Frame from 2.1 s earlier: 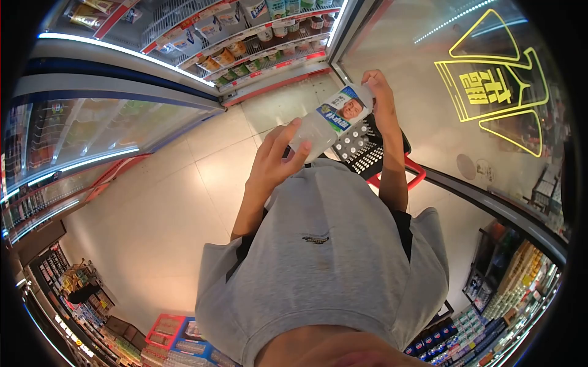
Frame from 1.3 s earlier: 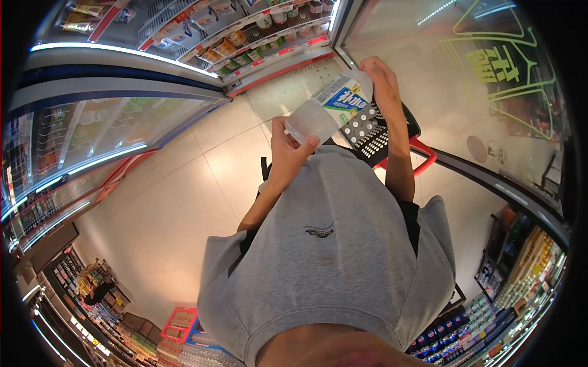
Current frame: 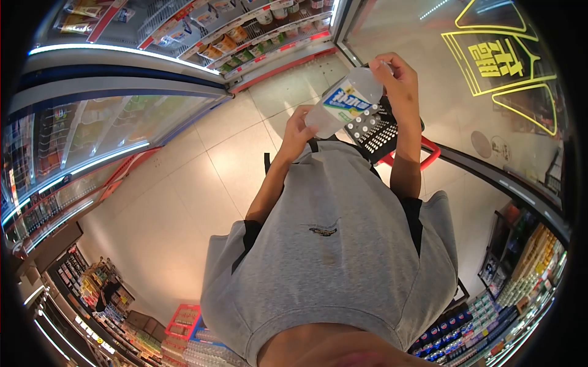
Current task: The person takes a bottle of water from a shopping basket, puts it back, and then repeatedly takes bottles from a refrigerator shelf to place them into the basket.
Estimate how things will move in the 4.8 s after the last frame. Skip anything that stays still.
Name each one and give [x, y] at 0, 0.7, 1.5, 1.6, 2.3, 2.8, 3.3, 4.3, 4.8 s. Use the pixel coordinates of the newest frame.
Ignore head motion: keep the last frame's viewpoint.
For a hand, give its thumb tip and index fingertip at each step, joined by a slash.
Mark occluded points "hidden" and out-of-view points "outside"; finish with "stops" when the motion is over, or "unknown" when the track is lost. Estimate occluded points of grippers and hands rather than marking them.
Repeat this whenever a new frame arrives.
clear drink bottle with blue and green label: [345, 101] [389, 93] [381, 115] [380, 116] [379, 110] [379, 110] hidden hidden hidden
clear drink bottle with dark blue portrait label: hidden hidden hidden hidden [330, 100] [332, 95] [289, 61] [206, 32] [219, 29]
left hand: [317, 125]/[317, 111] [327, 119]/[318, 104] [316, 159]/[311, 156] [316, 161]/[311, 157] [314, 160]/[309, 158] [307, 153]/[302, 149] [255, 76]/[258, 71] [188, 54]/[201, 47] [213, 51]/[209, 42]
right hand: [371, 62]/[370, 65] [391, 92]/[399, 94] [378, 117]/[379, 122] [376, 115]/[377, 120] [327, 100]/[332, 96] [329, 98]/[334, 95] [317, 52]/[318, 50] outside outside

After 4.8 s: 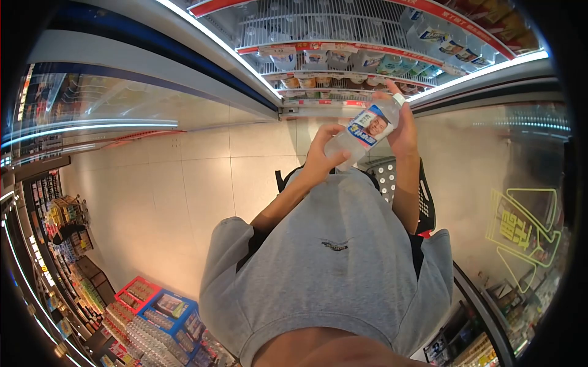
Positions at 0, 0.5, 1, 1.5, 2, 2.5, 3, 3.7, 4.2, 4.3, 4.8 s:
clear drink bottle with dark blue portrait label: [365, 131] [344, 111] [312, 1] outside [307, 4] [311, 7] [314, 10] [323, 18] stops
left hand: [350, 154]/[342, 129] [344, 144]/[324, 122] [309, 140]/[300, 125] [290, 142]/[285, 133] [300, 139]/[296, 129] [304, 139]/[302, 129] [306, 141]/[304, 130] [301, 145]/[299, 135] [317, 146]/[319, 138] [330, 151]/[332, 144] [365, 207]/[364, 203]
right hand: [406, 102]/[387, 84] [341, 121]/[352, 96] [302, 1]/outside [290, 4]/outside [298, 19]/outside [317, 24]/[320, 2] [318, 28]/outside [325, 33]/[330, 13] [367, 167]/[373, 161] [372, 200]/[377, 198] [381, 209]/[385, 208]

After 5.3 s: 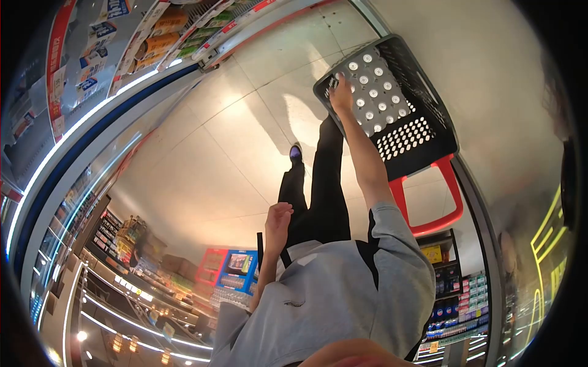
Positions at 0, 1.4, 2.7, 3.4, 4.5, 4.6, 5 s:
clear drink bottle with light blue portrait label: [335, 83] [193, 261] [84, 217] hidden hidden hidden hidden
left hand: [288, 213]/[287, 205] [176, 299]/[170, 262] [86, 241]/[89, 251] [113, 229]/[101, 204] [125, 224]/[120, 206] [125, 225]/[121, 205] [136, 218]/[133, 199]
right hand: [331, 88]/[340, 74] [160, 299]/[144, 276] [40, 242]/[38, 213] unknown

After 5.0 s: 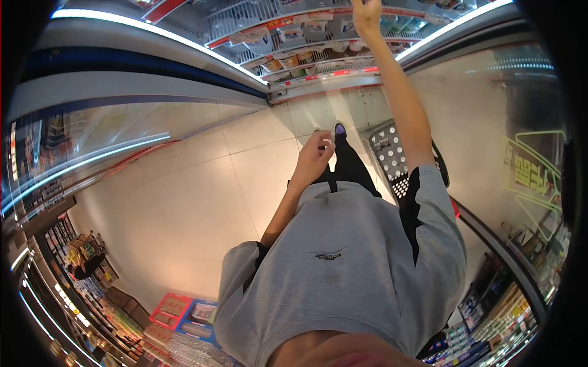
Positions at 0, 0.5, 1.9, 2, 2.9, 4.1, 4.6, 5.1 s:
clear drink bottle with blue and orange label: hidden hidden [404, 180] [407, 177] [390, 90] [385, 59] [379, 46] outside
left hand: [333, 146]/[329, 133] [370, 174]/[369, 166] [388, 205]/[384, 198] [386, 197]/[382, 189] [394, 130]/[377, 101] [390, 88]/[367, 71] [363, 65]/[383, 68] [355, 97]/[363, 92]
right hand: outside [389, 186]/[390, 187] [405, 183]/[408, 180] [408, 180]/[411, 177] [426, 44]/[408, 38] [416, 19]/[400, 17] [403, 6]/[389, 4] outside

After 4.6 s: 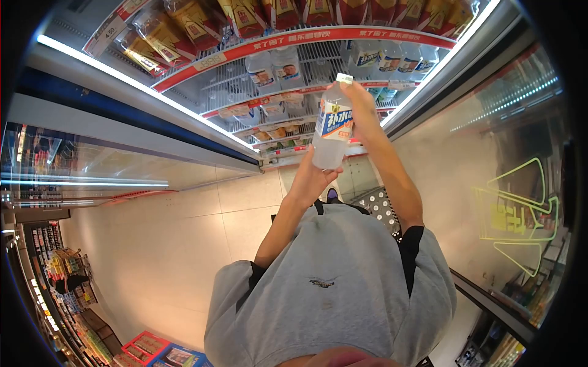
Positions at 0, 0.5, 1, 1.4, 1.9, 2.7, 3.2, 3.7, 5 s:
clear drink bottle with blue and green label: hidden hidden hidden hidden hidden [385, 232] [384, 233] [385, 234] [352, 227]
clear drink bottle with blue and orange label: [334, 123] [326, 62] [313, 62] stops
left hand: [310, 144]/[332, 144] [308, 171]/[318, 167] [297, 170]/[306, 167] [293, 180]/[302, 178] [317, 203]/[323, 204] [337, 269]/[340, 269] unknown
right hand: [342, 85]/[333, 85] [335, 31]/[333, 33] [308, 48]/[310, 39] [309, 50]/[314, 35] [379, 231]/[383, 230] [364, 242]/[369, 241] [382, 231]/[390, 231] [384, 232]/[389, 230] [385, 208]/[376, 196]

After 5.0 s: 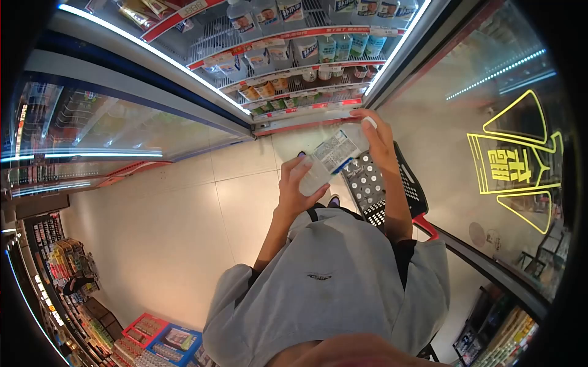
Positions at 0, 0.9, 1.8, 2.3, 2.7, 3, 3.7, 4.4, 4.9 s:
clear drink bottle with blue and green label: [333, 154] [307, 61] [312, 10] [309, 1] [310, 1] [310, 1] [310, 1] hidden hidden
left hand: [326, 185]/[308, 164] [300, 87]/[279, 72] [308, 93]/[302, 80] [310, 92]/[305, 80] [312, 92]/[307, 81] [312, 91]/[307, 81] [308, 101]/[305, 91] [333, 145]/[333, 136] [360, 219]/[359, 214]
right hand: [364, 121]/[354, 112] [311, 17]/[310, 15] outside outside outside outside outside [369, 219]/[370, 221] [372, 205]/[375, 202]

